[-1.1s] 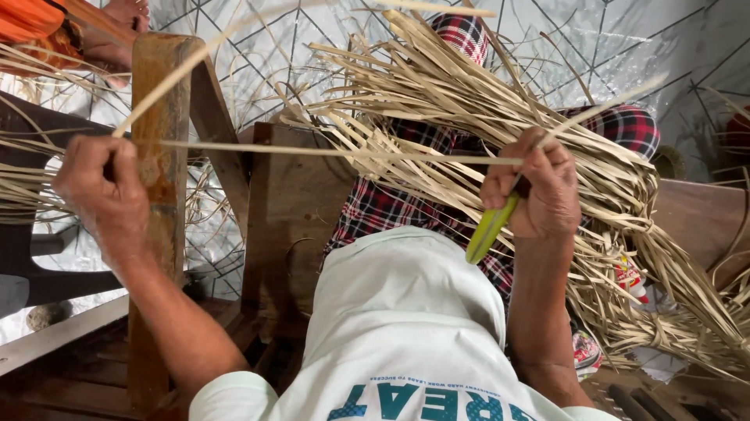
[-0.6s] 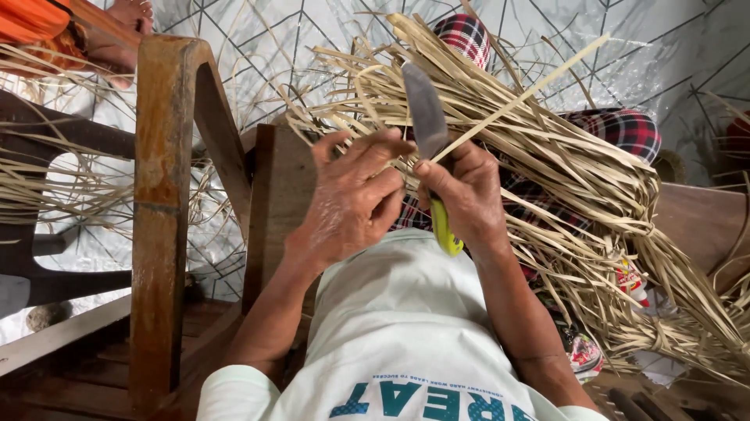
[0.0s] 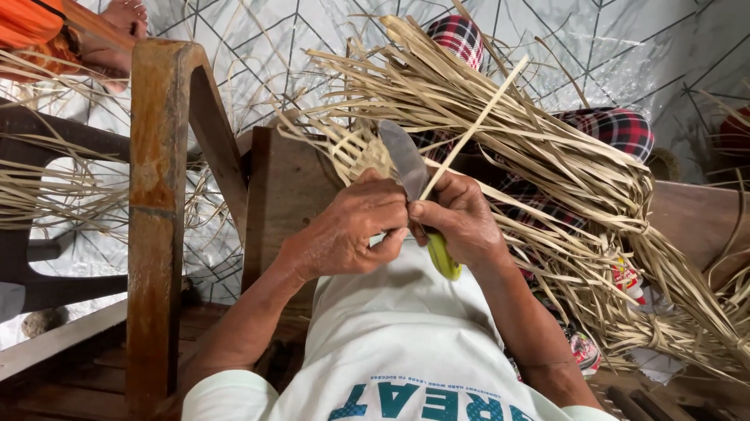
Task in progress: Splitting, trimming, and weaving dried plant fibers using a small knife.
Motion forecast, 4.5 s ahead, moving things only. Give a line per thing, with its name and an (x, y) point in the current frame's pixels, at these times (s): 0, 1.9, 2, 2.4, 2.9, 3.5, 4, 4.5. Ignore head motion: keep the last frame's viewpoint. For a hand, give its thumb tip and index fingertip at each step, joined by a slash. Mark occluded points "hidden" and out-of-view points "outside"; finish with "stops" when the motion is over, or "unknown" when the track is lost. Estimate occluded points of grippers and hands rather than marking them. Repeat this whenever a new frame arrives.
knife with yellow-green handle: (420, 201) (475, 190) (445, 191) (414, 175) (447, 141) (420, 137) (433, 145) (480, 188)
long dried fiber strip: (431, 185) hidden hidden (401, 111) (418, 130) (428, 132) (428, 134) (343, 134)
left hand: (406, 223)/(398, 235) (9, 74)/(10, 59) (146, 58)/(151, 35) (337, 117)/(355, 107) (361, 123)/(373, 117) (380, 130)/(390, 126) (391, 139)/(396, 146) (187, 116)/(185, 128)
right hand: (410, 210)/(417, 202) (472, 190)/(472, 185) (439, 193)/(436, 182) (406, 167)/(405, 164) (443, 132)/(452, 150) (408, 146)/(423, 138) (427, 141)/(437, 150) (502, 142)/(487, 163)

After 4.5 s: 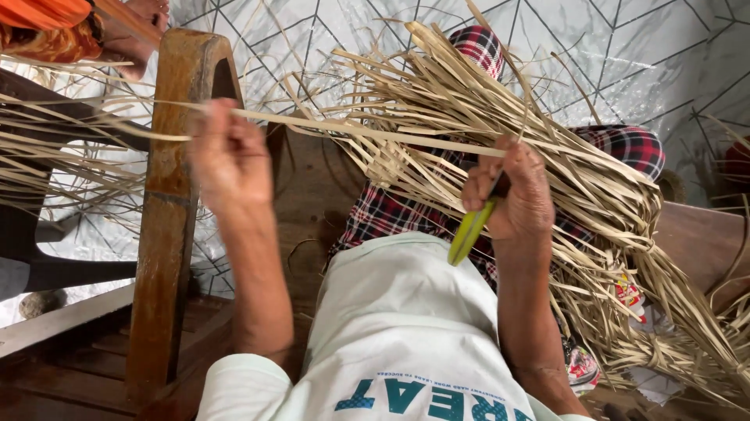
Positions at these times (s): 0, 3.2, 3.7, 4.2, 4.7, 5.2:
knife with yellow-green handle: (497, 193) (449, 256) stops
long dried fiber strip: (363, 131) (71, 203) (208, 63) (227, 71) (384, 167) (419, 128)
large tied bundle of dried fibers: (551, 152) (551, 152) (542, 160) (551, 154) (506, 147) (506, 147)
left hand: (210, 103)/(207, 114) (218, 15)/outside (227, 60)/(219, 81) (242, 83)/(238, 92) (370, 145)/(360, 158) (358, 180)/(348, 188)
right hand: (520, 149)/(503, 169) (485, 175)/(493, 91) (495, 167)/(526, 83) (512, 113)/(533, 97) (438, 163)/(448, 118) (558, 12)/(529, 41)

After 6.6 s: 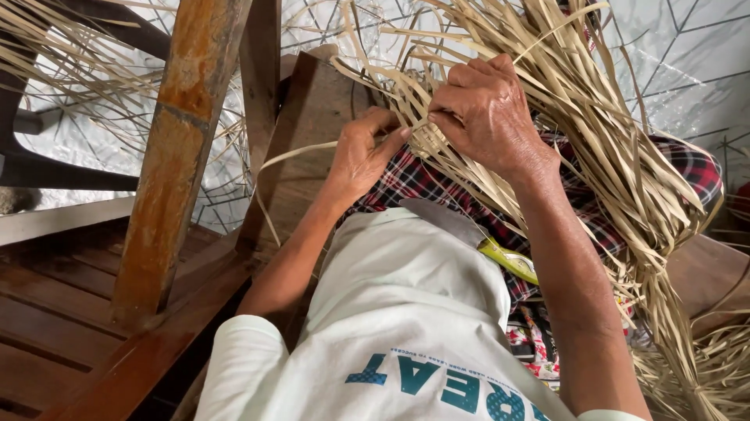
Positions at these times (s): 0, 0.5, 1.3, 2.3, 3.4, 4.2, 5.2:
long dried fiber strip: (420, 124) (419, 118) (439, 129) (438, 125) (416, 135) (421, 133) (446, 128)
partly woven fiber piece: (429, 138) (429, 136) (446, 145) (444, 142) (443, 147) (444, 153) (448, 145)
left hand: (406, 136)/(399, 136) (407, 127)/(401, 136) (430, 142)/(427, 149) (420, 142)/(422, 144) (424, 148)/(423, 147) (425, 142)/(425, 145) (429, 137)/(438, 143)
right hand: (436, 113)/(441, 118) (435, 104)/(443, 108) (455, 122)/(469, 122) (465, 106)/(475, 105) (409, 119)/(435, 134) (428, 127)/(423, 135) (440, 186)/(446, 182)

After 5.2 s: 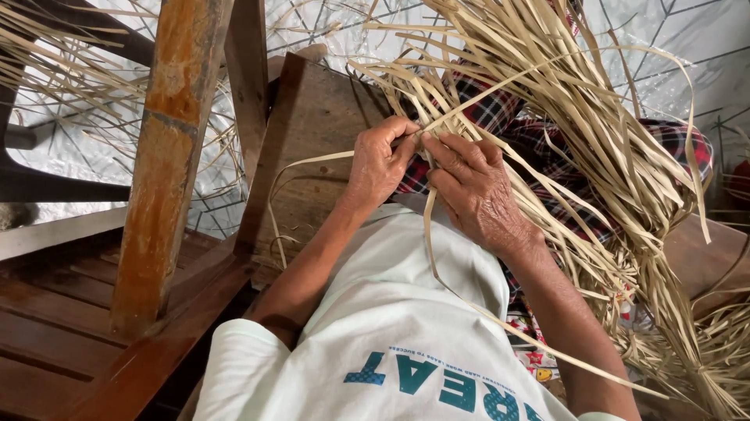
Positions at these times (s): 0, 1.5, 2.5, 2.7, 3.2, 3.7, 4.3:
long dried fiber strip: (431, 124) (442, 129) (435, 136) (429, 138) (444, 125) stops
partly woven fiber piece: (434, 140) (442, 143) (448, 148) (448, 150) (448, 139) stops
left hand: (415, 134)/(424, 139) (429, 133)/(427, 147) (435, 147)/(434, 142) (432, 144)/(427, 145) (434, 128)/(432, 136) (436, 121)/(435, 126) (440, 129)/(439, 125)
right hand: (427, 182)/(433, 178) (445, 163)/(443, 168) (442, 115)/(439, 108) (427, 117)/(438, 108) (455, 164)/(451, 156) (525, 149)/(522, 140) (453, 162)/(458, 155)

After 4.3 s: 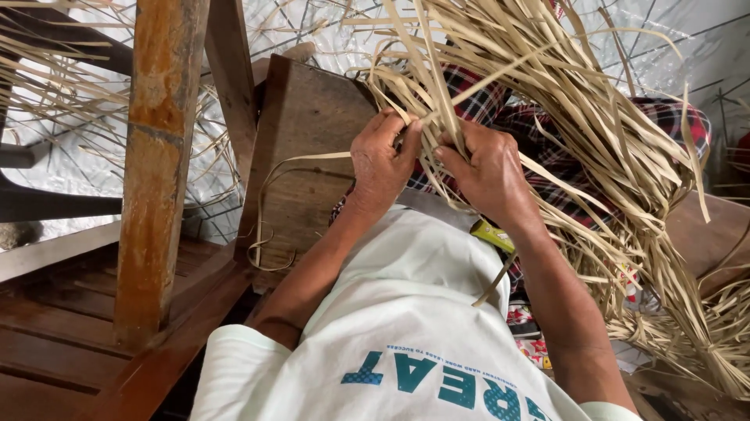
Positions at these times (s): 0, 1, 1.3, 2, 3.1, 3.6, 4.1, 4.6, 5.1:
long dried fiber strip: (430, 117) (424, 128) (333, 167) (335, 146) (340, 159) (343, 154) (339, 162) (343, 157) (341, 151)
partly woven fiber piece: (431, 138) (442, 145) (438, 150) (439, 139) (443, 146) (451, 141) stops
left hand: (421, 123)/(421, 119) (430, 140)/(426, 142) (417, 130)/(413, 129) (429, 116)/(422, 116) (440, 130)/(431, 130) (437, 128)/(424, 127) (432, 132)/(422, 146) (436, 124)/(442, 124) (431, 119)/(433, 105)
right hand: (437, 156)/(442, 149) (427, 106)/(441, 104) (438, 140)/(443, 138) (468, 162)/(466, 165) (446, 121)/(447, 140) (462, 88)/(468, 79) (427, 104)/(444, 103) (463, 143)/(466, 128) (530, 195)/(537, 139)

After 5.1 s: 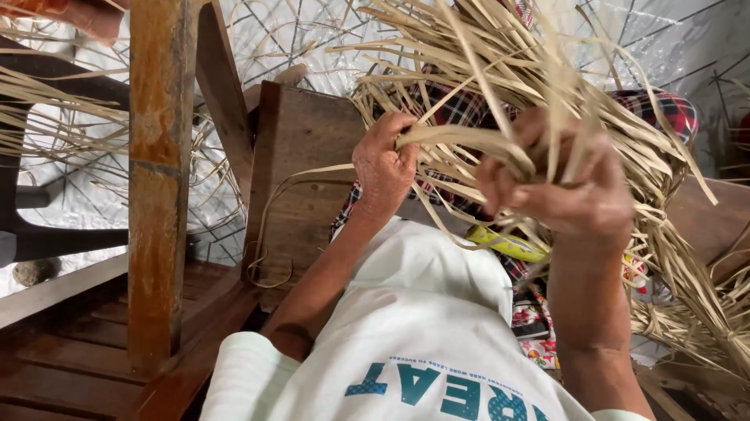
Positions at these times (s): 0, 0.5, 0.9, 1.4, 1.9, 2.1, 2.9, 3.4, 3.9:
long dried fiber strip: (330, 168) (334, 171) (337, 168) (338, 159) (343, 163) (340, 155) (433, 134) (360, 161) (360, 161)
partly woven fiber piece: (431, 152) (432, 149) (442, 157) (440, 152) (431, 154) (440, 159) (425, 153) (421, 152) (416, 150)
left hand: (415, 132)/(415, 118) (414, 129)/(419, 119) (435, 132)/(422, 140) (425, 128)/(418, 132) (428, 131)/(425, 142) (428, 131)/(420, 132) (432, 118)/(420, 117) (351, 34)/(345, 25) unknown
right hand: (511, 201)/(512, 146) (449, 164)/(450, 162) (438, 124)/(432, 125) (457, 113)/(455, 88) (444, 173)/(444, 170) (481, 161)/(489, 146) (422, 189)/(448, 115) (452, 161)/(452, 146) (448, 184)/(456, 164)

